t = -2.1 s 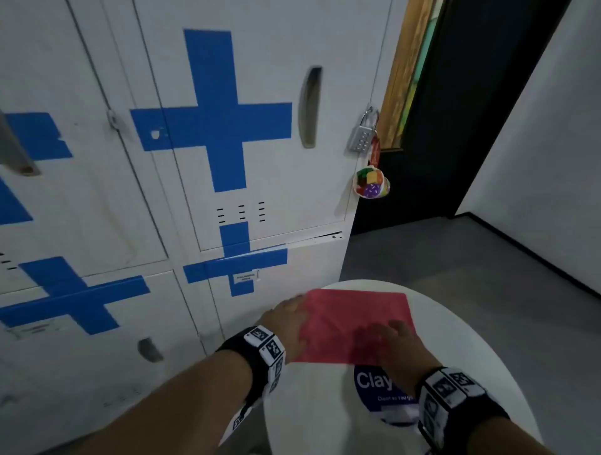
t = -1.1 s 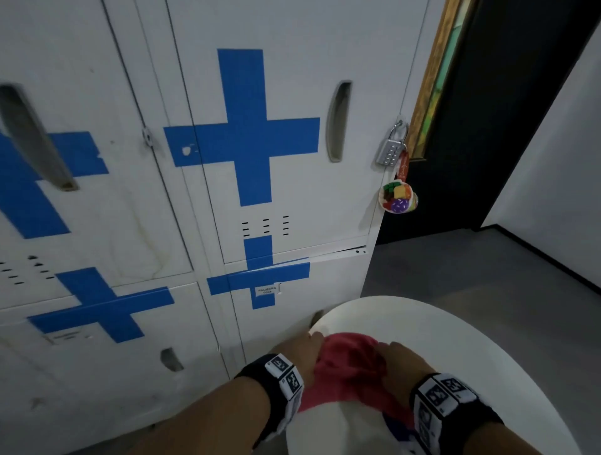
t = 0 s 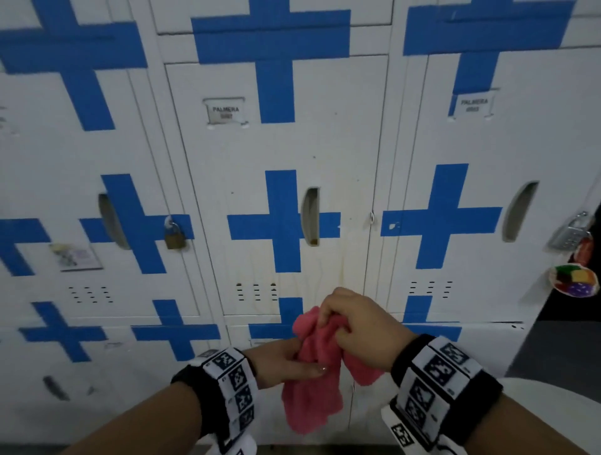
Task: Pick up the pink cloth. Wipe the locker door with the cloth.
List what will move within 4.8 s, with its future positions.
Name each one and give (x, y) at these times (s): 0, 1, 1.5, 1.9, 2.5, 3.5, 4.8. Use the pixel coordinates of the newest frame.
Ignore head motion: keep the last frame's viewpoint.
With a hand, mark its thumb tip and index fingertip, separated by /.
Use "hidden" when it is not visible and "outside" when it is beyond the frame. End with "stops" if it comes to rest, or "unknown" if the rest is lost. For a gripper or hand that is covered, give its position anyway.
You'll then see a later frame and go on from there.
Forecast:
pink cloth: (319, 366) (289, 271) (288, 270) (227, 146) (190, 122) (225, 108) (256, 134)
left hand: (334, 370)/(334, 358) (258, 230)/(269, 219) (245, 205)/(265, 193) (218, 130)/(213, 89) (235, 123)/(207, 68) (218, 108)/(206, 46) (275, 154)/(279, 117)
right hand: (340, 329)/(319, 325) (317, 241)/(325, 219) (314, 193)/(294, 194) (306, 184)/(300, 135) (358, 191)/(373, 140) (366, 193)/(374, 141) (366, 197)/(374, 143)

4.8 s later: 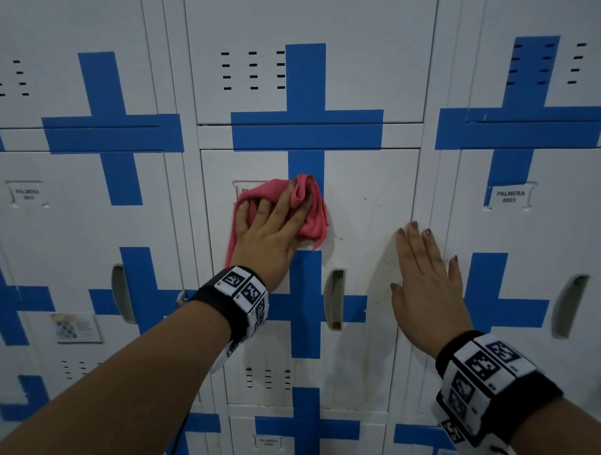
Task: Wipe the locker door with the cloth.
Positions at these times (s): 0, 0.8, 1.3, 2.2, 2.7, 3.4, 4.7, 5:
pink cloth: (282, 214) (264, 262) (257, 228) (259, 197) (280, 239) (230, 209) (258, 220) (270, 204)
left hand: (300, 234)/(306, 198) (278, 280)/(275, 238) (242, 196)/(245, 176) (286, 210)/(273, 162) (282, 262)/(311, 231) (252, 207)/(225, 167) (276, 237)/(277, 197) (298, 222)/(291, 173)

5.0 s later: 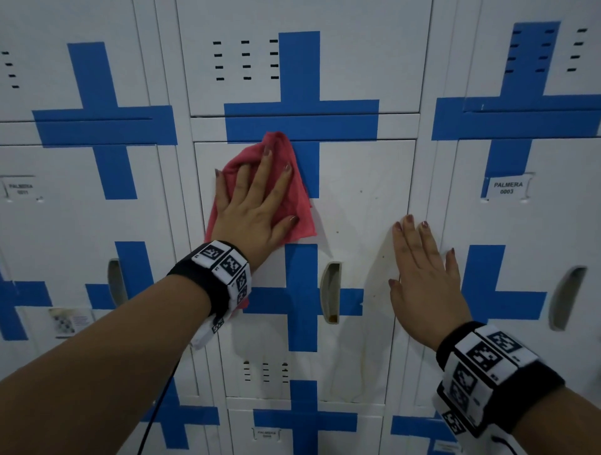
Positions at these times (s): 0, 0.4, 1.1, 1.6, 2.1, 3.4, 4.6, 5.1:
pink cloth: (265, 197) (302, 185) (289, 242) (297, 199) (316, 217) (376, 307) (393, 228) (378, 265)
left hand: (294, 215)/(286, 166) (317, 203)/(327, 159) (293, 264)/(315, 233) (315, 217)/(315, 172) (329, 243)/(342, 202) (381, 236)/(406, 234) (299, 256)/(283, 197) (299, 256)/(283, 198)
right hand: (394, 278)/(401, 223) (392, 278)/(402, 223) (396, 277)/(402, 222) (394, 277)/(404, 221) (395, 278)/(402, 222) (346, 318)/(389, 235) (367, 236)/(383, 191) (364, 277)/(361, 232)

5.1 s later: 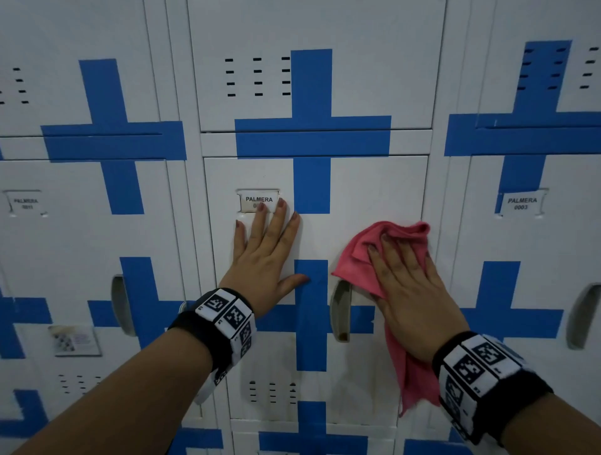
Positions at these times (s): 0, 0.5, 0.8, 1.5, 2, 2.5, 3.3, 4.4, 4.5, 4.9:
pink cloth: (390, 281) (408, 220) (377, 242) (389, 218) (369, 268) (422, 258) (388, 313) (383, 326) (387, 318) (363, 281)
right hand: (376, 294)/(372, 247) (380, 222)/(400, 175) (359, 250)/(359, 204) (363, 214)/(380, 167) (353, 277)/(348, 230) (405, 256)/(415, 210) (383, 326)/(372, 277) (383, 341)/(370, 291) (386, 327)/(383, 278) (340, 294)/(344, 248)

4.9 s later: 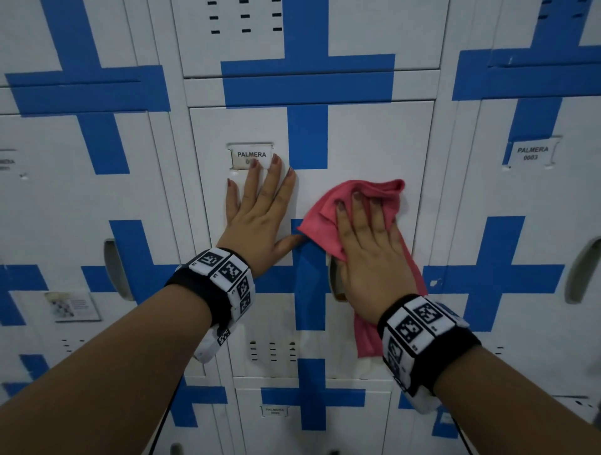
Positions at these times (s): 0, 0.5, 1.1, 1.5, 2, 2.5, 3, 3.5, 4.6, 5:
pink cloth: (362, 239) (359, 266) (363, 272) (356, 286) (349, 299) (351, 314) (354, 300) (353, 321) (355, 311) (354, 295)
right hand: (339, 253)/(342, 206) (356, 272)/(342, 230) (351, 282)/(352, 235) (344, 295)/(341, 254) (338, 317)/(334, 273) (355, 322)/(340, 290) (349, 302)/(339, 257) (353, 339)/(337, 296) (354, 299)/(348, 271) (352, 303)/(339, 265)

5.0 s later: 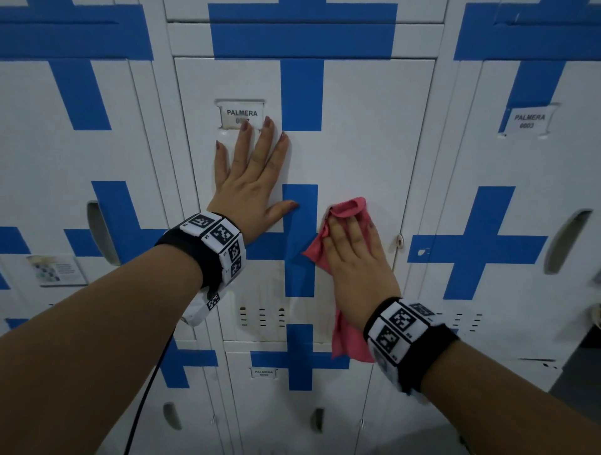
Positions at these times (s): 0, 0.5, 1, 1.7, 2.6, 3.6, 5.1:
pink cloth: (344, 263) (349, 294) (346, 284) (344, 275) (339, 295) (344, 277) (253, 227)
left hand: (296, 199)/(280, 136) (297, 199)/(281, 135) (297, 199)/(280, 135) (298, 200)/(280, 137) (296, 199)/(279, 135) (287, 184)/(284, 138) (288, 220)/(284, 174)
right hand: (342, 270)/(330, 234) (347, 296)/(332, 266) (336, 269)/(343, 256) (339, 257)/(330, 225) (339, 301)/(328, 263) (353, 222)/(339, 201) (381, 243)/(386, 200)

